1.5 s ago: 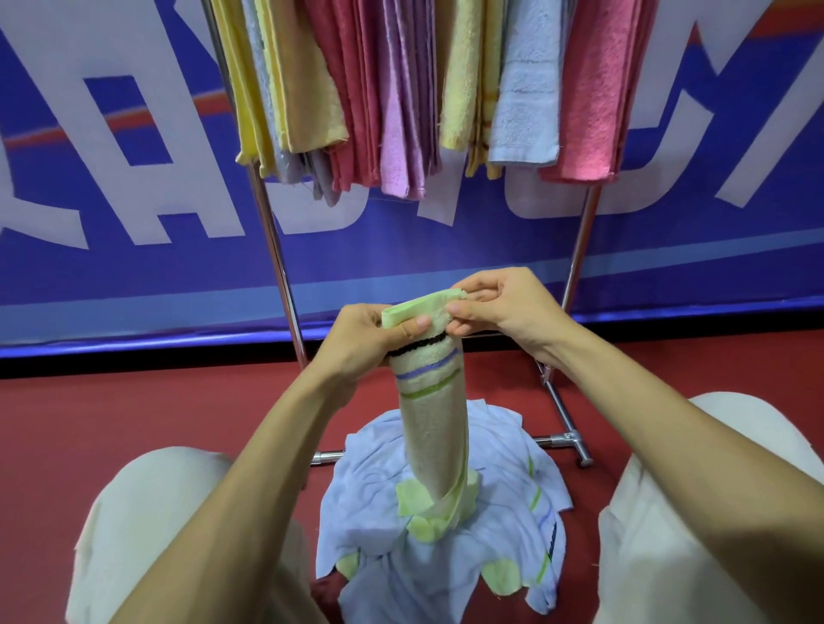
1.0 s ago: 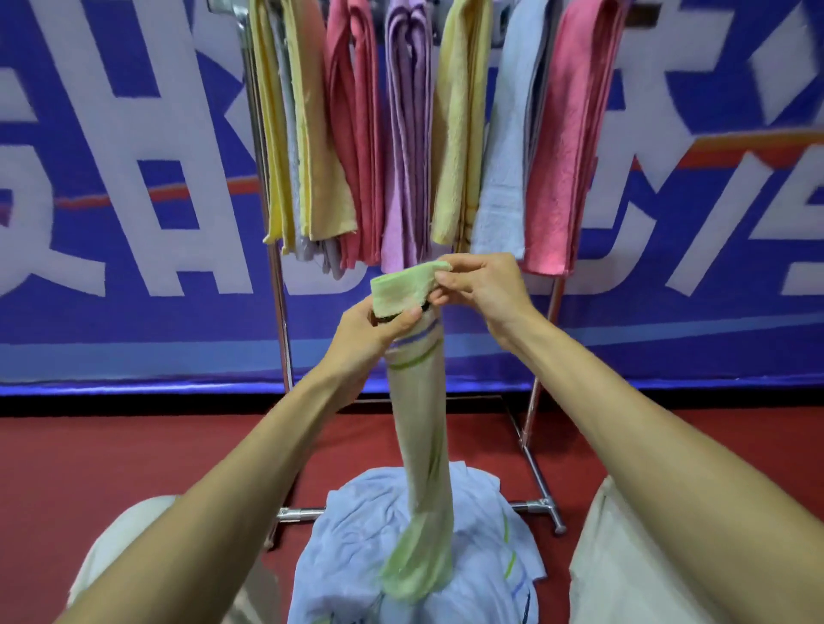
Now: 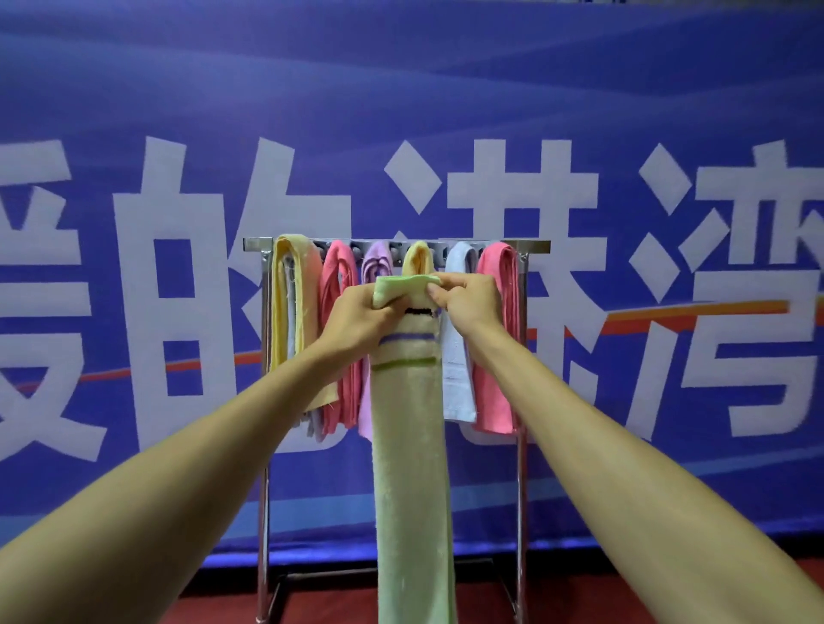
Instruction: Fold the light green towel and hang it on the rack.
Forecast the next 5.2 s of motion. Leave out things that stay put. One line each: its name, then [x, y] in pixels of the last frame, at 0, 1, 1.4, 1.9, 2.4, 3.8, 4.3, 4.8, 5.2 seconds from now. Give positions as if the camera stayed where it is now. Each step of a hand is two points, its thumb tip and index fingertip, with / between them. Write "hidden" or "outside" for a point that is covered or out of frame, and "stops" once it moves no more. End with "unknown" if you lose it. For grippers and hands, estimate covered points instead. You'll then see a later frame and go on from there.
light green striped towel: [412, 476] [406, 483] [411, 467] [398, 452] [404, 436] [395, 453] [384, 416] [376, 370] [370, 349]
left hand: [407, 296]/[416, 300] [357, 295]/[356, 291] [318, 331]/[327, 311] [352, 349]/[380, 393] [391, 353]/[390, 369] [397, 372]/[394, 383] [398, 335]/[406, 340] [405, 308]/[389, 346] [369, 308]/[382, 331]
right hand: [431, 285]/[424, 275] [402, 375]/[401, 399] [401, 382]/[398, 399] [406, 307]/[399, 310] [407, 336]/[393, 298] [415, 346]/[413, 329] [437, 357]/[441, 357] [389, 338]/[365, 358] [393, 303]/[367, 310]

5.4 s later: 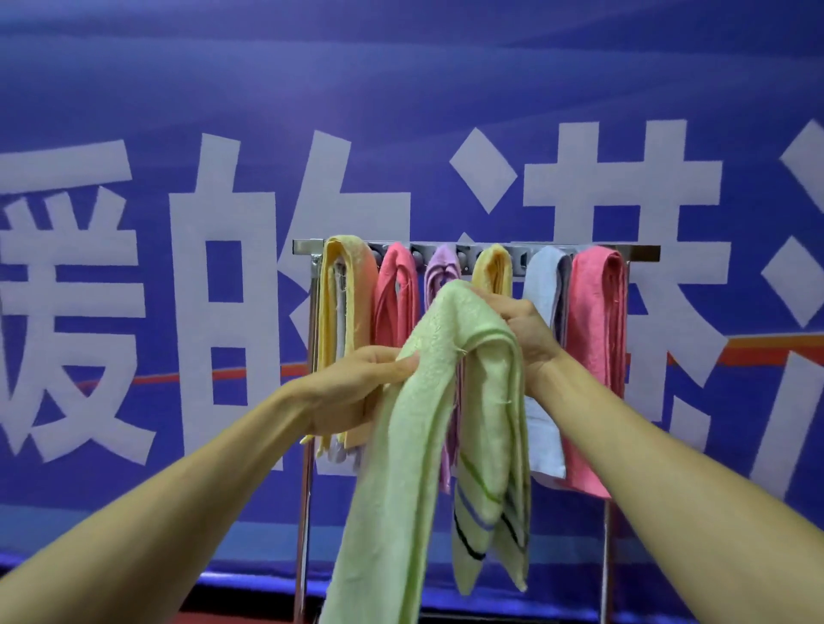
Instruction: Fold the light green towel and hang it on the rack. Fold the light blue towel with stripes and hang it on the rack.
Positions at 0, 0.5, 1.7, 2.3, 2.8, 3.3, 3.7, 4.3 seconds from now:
light green striped towel: [425, 380] [412, 256] [421, 371] [402, 352] stops
left hand: [426, 364]/[443, 387] [390, 273]/[388, 279] [383, 283]/[389, 284] [386, 355]/[401, 346] [471, 587]/[483, 596] outside outside outside
right hand: [464, 302]/[449, 296] [426, 244]/[415, 242] [403, 285]/[398, 287] [439, 361]/[429, 361] [507, 577]/[501, 579] outside outside outside

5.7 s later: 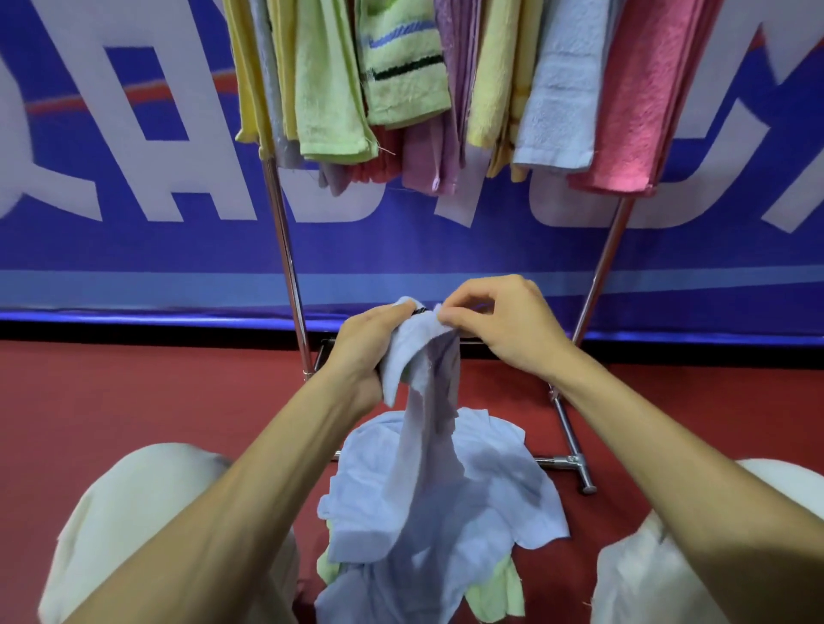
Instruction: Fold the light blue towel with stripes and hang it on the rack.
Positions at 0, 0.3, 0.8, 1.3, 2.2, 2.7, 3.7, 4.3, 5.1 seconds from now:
light blue striped towel: [418, 444] [416, 445] [446, 459] [448, 461] [442, 437] [417, 440] [440, 442] [439, 439] [409, 435]
left hand: [420, 312]/[426, 314] [418, 306]/[428, 319] [427, 314]/[427, 325] [454, 331]/[436, 319] [385, 286]/[394, 291] [317, 284]/[324, 293] [438, 322]/[437, 314] [443, 327]/[438, 307] [350, 311]/[394, 295]
right hand: [440, 314]/[439, 317] [424, 336]/[424, 333] [431, 313]/[446, 336] [442, 303]/[461, 327] [466, 345]/[499, 347] [486, 352]/[513, 353] [441, 329]/[449, 329] [436, 316]/[448, 323] [475, 369]/[512, 368]

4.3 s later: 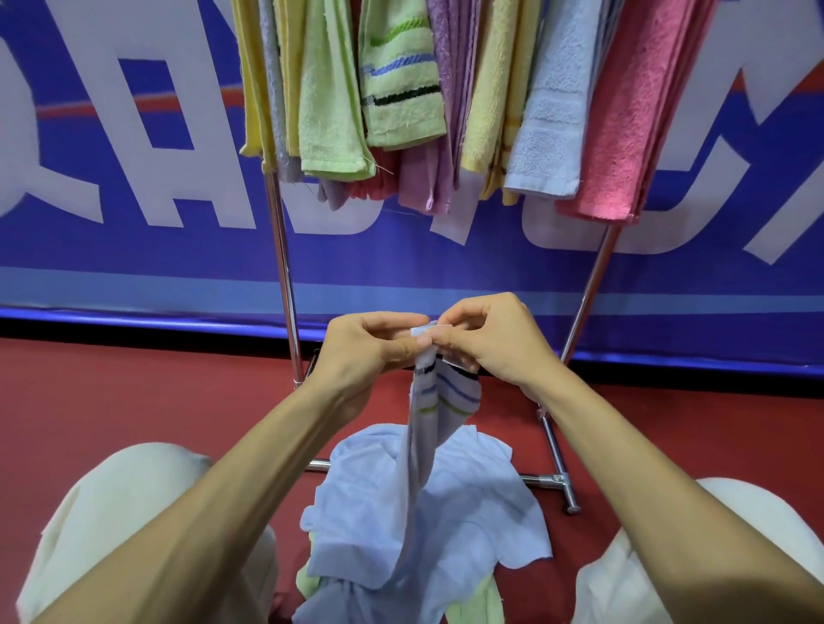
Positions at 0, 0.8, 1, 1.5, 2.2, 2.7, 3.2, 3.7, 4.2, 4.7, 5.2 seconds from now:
light blue striped towel: [420, 450] [392, 445] [400, 445] [413, 439] [423, 436] [414, 434] [426, 311] [519, 193] [502, 138] [471, 135] [464, 193]
left hand: [429, 342]/[426, 321] [340, 322]/[383, 309] [344, 341]/[377, 300] [386, 310]/[384, 304] [374, 310]/[378, 318] [371, 266]/[380, 274] outside outside unknown
right hand: [423, 331]/[435, 338] [460, 384]/[495, 384] [467, 340]/[486, 339] [495, 308]/[490, 310] [491, 292]/[502, 298] [508, 270]/[501, 274] outside outside unknown

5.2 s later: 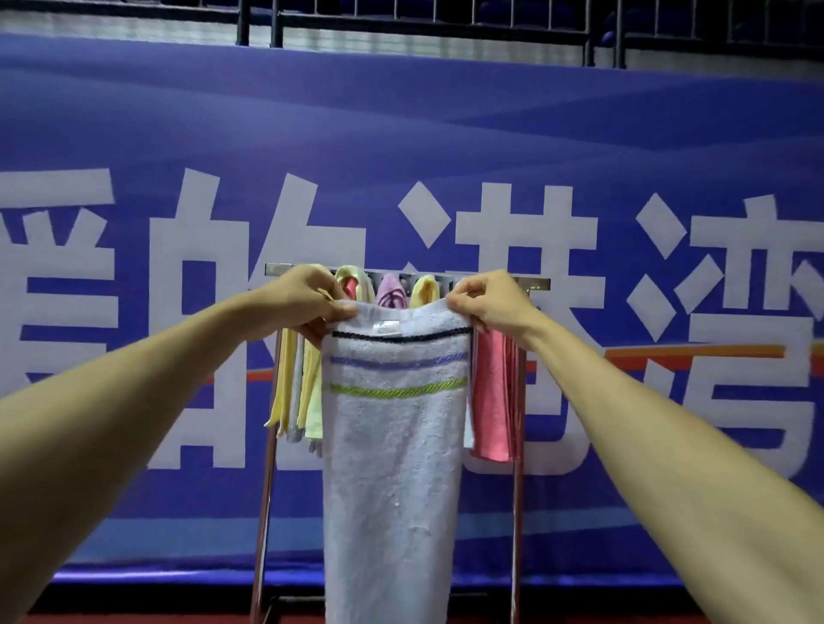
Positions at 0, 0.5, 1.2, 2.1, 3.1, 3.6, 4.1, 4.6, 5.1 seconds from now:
light blue striped towel: [393, 482] [404, 544] outside outside outside outside outside outside outside
left hand: [356, 306]/[347, 314] [362, 401]/[350, 400] [363, 522]/[362, 535] [382, 553]/[382, 558] [368, 586]/[375, 526] [379, 568]/[386, 524] [387, 544]/[378, 553] [394, 535]/[381, 527] [413, 485]/[419, 482]
right hand: [446, 300]/[448, 310] [442, 376]/[449, 388] [439, 503]/[449, 513] [400, 558]/[396, 570] [392, 547]/[399, 556] [411, 548]/[400, 550] [417, 536]/[412, 540] [416, 526]/[413, 519] [428, 479]/[429, 472]

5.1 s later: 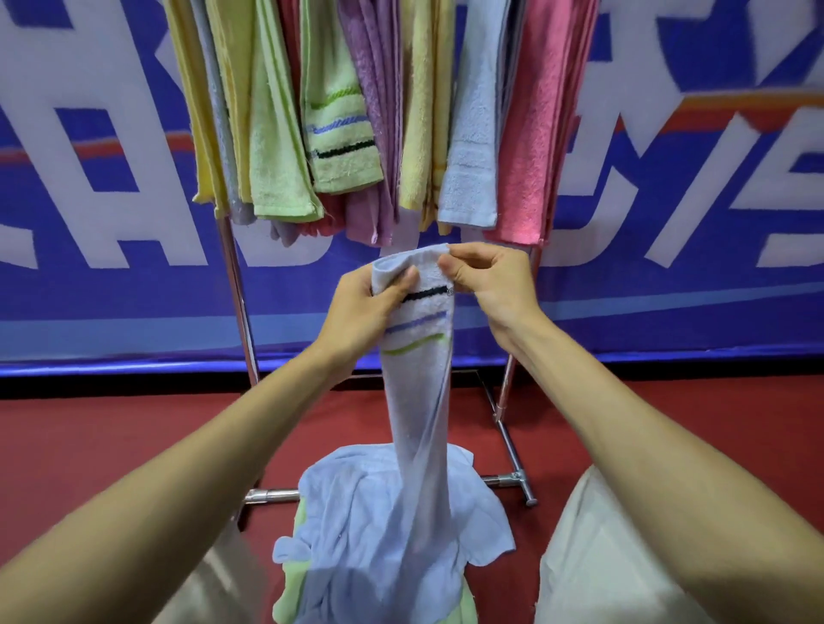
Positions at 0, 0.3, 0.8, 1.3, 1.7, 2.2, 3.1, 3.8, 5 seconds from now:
light blue striped towel: [418, 425] [431, 361] [447, 209] [455, 243] [440, 270] [426, 278] [413, 264] [411, 286] [456, 259]
left hand: [416, 269]/[426, 264] [450, 116]/[474, 127] outside outside outside outside outside [348, 92]/[375, 103] [449, 139]/[450, 141]
right hand: [437, 262]/[439, 252] [465, 129]/[460, 117] outside outside outside [440, 15]/[401, 108] [439, 153]/[419, 153] [393, 31]/[379, 25] outside

